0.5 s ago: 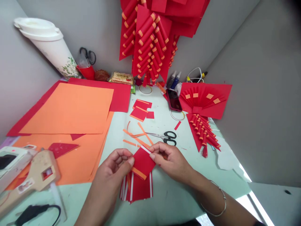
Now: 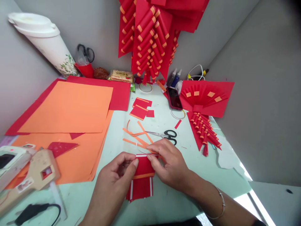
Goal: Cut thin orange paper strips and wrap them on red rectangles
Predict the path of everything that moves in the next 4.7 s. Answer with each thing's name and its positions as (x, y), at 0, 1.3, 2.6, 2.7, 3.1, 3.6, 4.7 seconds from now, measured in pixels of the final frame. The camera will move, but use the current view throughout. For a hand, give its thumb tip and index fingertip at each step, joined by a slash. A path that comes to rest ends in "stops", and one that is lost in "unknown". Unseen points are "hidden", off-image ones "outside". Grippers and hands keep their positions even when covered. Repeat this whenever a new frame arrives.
left hand: (142, 159)/(138, 164) (144, 168)/(147, 168) (142, 166)/(143, 173) (142, 165)/(143, 173) (142, 165)/(143, 169) (140, 165)/(143, 163) (140, 165)/(145, 163)
right hand: (152, 157)/(145, 152) (148, 161)/(141, 165) (146, 161)/(142, 164) (147, 162)/(142, 164) (146, 162)/(140, 162) (147, 163)/(141, 162) (146, 161)/(140, 163)

